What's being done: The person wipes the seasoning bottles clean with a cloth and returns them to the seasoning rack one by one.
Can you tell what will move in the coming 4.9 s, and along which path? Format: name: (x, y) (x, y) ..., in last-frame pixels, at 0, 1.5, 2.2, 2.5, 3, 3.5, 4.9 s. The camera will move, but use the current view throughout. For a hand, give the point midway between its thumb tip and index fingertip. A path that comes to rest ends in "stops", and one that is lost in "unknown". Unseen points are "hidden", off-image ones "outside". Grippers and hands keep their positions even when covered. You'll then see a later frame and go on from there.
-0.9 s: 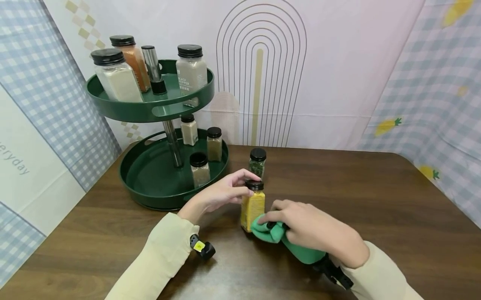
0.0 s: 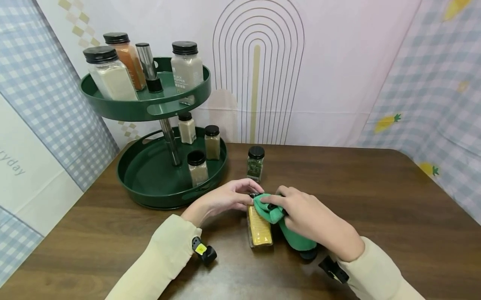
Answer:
yellow spice bottle with black cap: (259, 223) (255, 209) (256, 210) (256, 207) (255, 206) stops
green cleaning cloth: (285, 224) (290, 245) (294, 243) (293, 214) (290, 224) (284, 240) (273, 218)
left hand: (260, 197) (259, 186) (261, 188) (263, 189) (263, 189) (261, 185) (258, 182)
right hand: (276, 204) (278, 227) (281, 225) (285, 198) (281, 205) (275, 227) (270, 208)

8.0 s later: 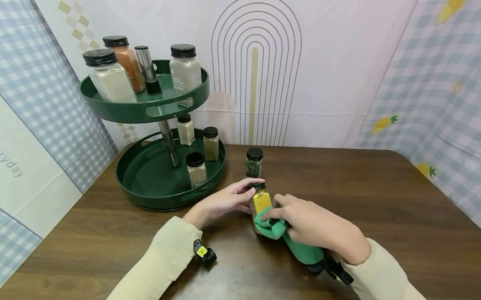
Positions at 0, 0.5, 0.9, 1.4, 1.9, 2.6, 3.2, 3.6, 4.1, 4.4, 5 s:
yellow spice bottle with black cap: (262, 207) (259, 208) (261, 214) (259, 217) (256, 207) (259, 212) (259, 211) (261, 215) (258, 208) stops
green cleaning cloth: (286, 236) (294, 243) (289, 210) (293, 222) (291, 243) (288, 217) (292, 240) (279, 217) (279, 231) (281, 237) (283, 255)
right hand: (278, 222) (286, 229) (286, 193) (286, 207) (283, 230) (280, 203) (283, 225) (275, 203) (273, 215) (273, 222) (274, 240)

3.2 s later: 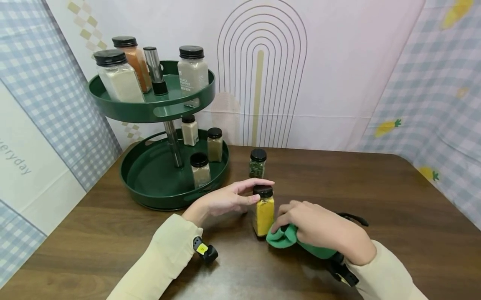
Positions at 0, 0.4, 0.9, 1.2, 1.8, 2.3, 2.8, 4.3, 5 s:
yellow spice bottle with black cap: (263, 212) (264, 216) (262, 209) (262, 207) (260, 208) (258, 206) (256, 202) (259, 196) (265, 204)
green cleaning cloth: (296, 242) (283, 218) (283, 232) (285, 239) (286, 257) (295, 244) (289, 215) (291, 237) (287, 206)
left hand: (268, 190) (268, 190) (266, 188) (265, 187) (267, 189) (263, 186) (263, 191) (260, 177) (265, 181)
right hand: (287, 227) (279, 205) (277, 216) (277, 223) (278, 242) (284, 227) (285, 199) (283, 223) (290, 190)

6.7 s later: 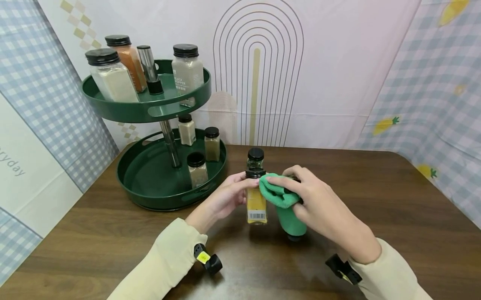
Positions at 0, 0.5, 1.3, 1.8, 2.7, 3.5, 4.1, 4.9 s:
yellow spice bottle with black cap: (256, 198) (252, 193) (250, 189) (259, 199) (258, 204) (254, 171) (264, 189) (261, 187)
green cleaning cloth: (283, 203) (281, 215) (287, 215) (284, 206) (281, 212) (290, 194) (295, 193) (298, 195)
left hand: (262, 179) (261, 172) (251, 171) (260, 176) (257, 180) (247, 163) (269, 193) (266, 196)
right hand: (287, 186) (277, 202) (286, 196) (285, 192) (279, 199) (293, 175) (297, 172) (299, 181)

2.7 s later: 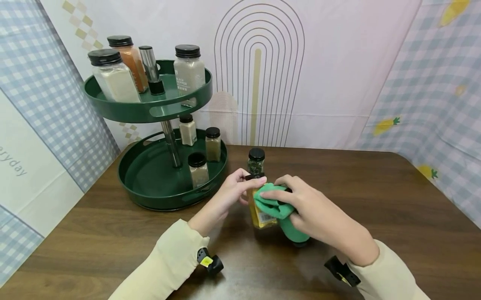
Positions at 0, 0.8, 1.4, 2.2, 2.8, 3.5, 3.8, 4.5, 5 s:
yellow spice bottle with black cap: (259, 204) (255, 172) (265, 190) stops
green cleaning cloth: (283, 212) (291, 195) (296, 193) (299, 196) (294, 204) (305, 204) (308, 193) (300, 202) (311, 198)
left hand: (258, 180) (248, 163) (270, 194) (267, 196) (266, 200) stops
right hand: (280, 199) (294, 176) (298, 173) (300, 182) (296, 188) (305, 190) (305, 180) (298, 188) (308, 186)

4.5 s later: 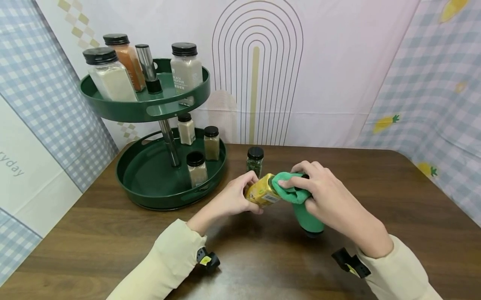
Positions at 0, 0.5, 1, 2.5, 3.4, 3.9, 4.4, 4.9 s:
yellow spice bottle with black cap: (262, 191) (263, 189) (258, 186) (259, 189) (266, 180) (266, 187) (257, 179) (264, 189)
green cleaning cloth: (299, 201) (310, 197) (302, 188) (294, 204) (305, 198) (297, 194) (297, 192) (299, 196)
left hand: (263, 199) (263, 198) (266, 187) (268, 193) (264, 180) (274, 194) (272, 185) (271, 195)
right hand: (296, 187) (307, 185) (307, 171) (295, 184) (303, 175) (300, 173) (301, 172) (301, 178)

